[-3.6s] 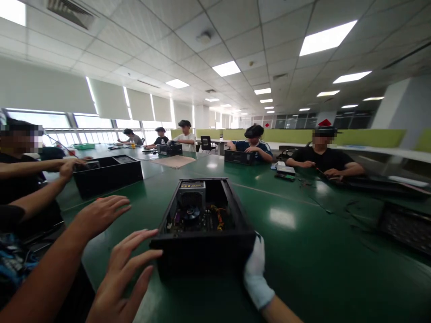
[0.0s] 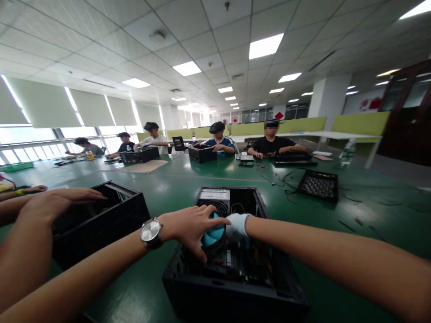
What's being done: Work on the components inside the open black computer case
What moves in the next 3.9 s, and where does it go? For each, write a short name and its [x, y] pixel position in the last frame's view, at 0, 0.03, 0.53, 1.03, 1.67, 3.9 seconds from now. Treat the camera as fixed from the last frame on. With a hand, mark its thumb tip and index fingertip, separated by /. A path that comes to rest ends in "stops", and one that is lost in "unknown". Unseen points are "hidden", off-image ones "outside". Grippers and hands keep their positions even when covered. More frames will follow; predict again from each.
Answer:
open black computer case with teal fan: [229, 260] [229, 260] [229, 260] [201, 227] [153, 196] [153, 196]
open black computer case: [203, 153] [203, 153] [203, 153] [203, 153] [203, 153] [218, 186]
teal CPU cooler fan: [213, 231] [213, 230] [207, 220] [200, 210] [200, 210] hidden
left hand: [205, 263]/[231, 221] [205, 263]/[232, 221] [242, 259]/[255, 234] [206, 249]/[222, 228] [186, 211]/[193, 202] [219, 188]/[216, 186]
right hand: [213, 222]/[217, 221] [217, 225]/[220, 223] [296, 262]/[288, 244] [250, 231]/[245, 225] [193, 207]/[193, 202] unknown

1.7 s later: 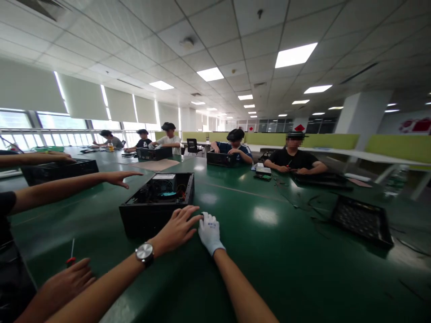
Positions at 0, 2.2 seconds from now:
open black computer case: [224, 159] [234, 204]
left hand: [195, 229]/[203, 218] [235, 206]/[232, 203]

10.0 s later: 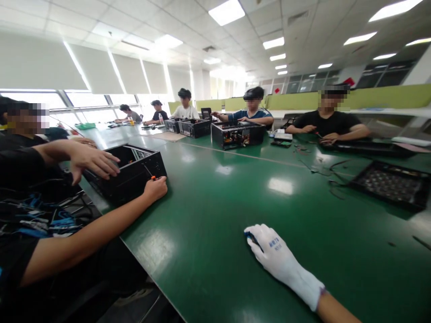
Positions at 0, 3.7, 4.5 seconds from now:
open black computer case with drive cage: [238, 134] [186, 178] [122, 176]
left hand: [171, 184]/[180, 181] [177, 189]/[190, 177] [234, 186]/[235, 190]

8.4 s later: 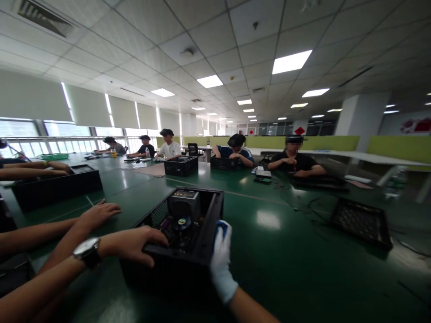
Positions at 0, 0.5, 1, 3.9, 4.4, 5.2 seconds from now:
open black computer case: [176, 240] [86, 181] stops
open black computer case with teal fan: [226, 162] [226, 162] [226, 162] [226, 162] [240, 309] [169, 217]
teal CPU cooler fan: hidden hidden hidden [224, 292] [200, 246] [178, 206]
left hand: [153, 264]/[170, 244] [193, 251]/[204, 244] [259, 266]/[266, 251] [198, 307]/[250, 278] outside/[279, 284] [164, 222]/[173, 202]
right hand: [209, 223]/[209, 213] [232, 247]/[228, 241] [263, 245]/[256, 240] [233, 289]/[229, 285] unknown

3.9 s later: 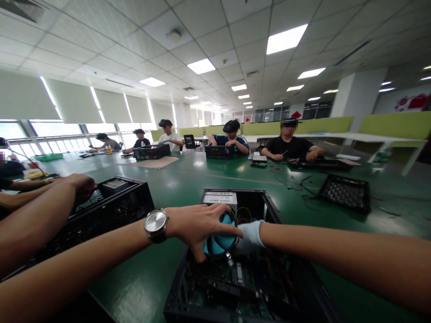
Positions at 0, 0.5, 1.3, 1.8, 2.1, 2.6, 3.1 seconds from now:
open black computer case with teal fan: [239, 269] [235, 264] [171, 196] [178, 192] stops
teal CPU cooler fan: [220, 235] [199, 209] [178, 182] stops
left hand: [202, 261]/[244, 236] [252, 272]/[267, 237] [167, 204]/[173, 187] [234, 225]/[240, 221] [240, 229]/[244, 216] [238, 234]/[241, 212] [234, 225]/[240, 215]

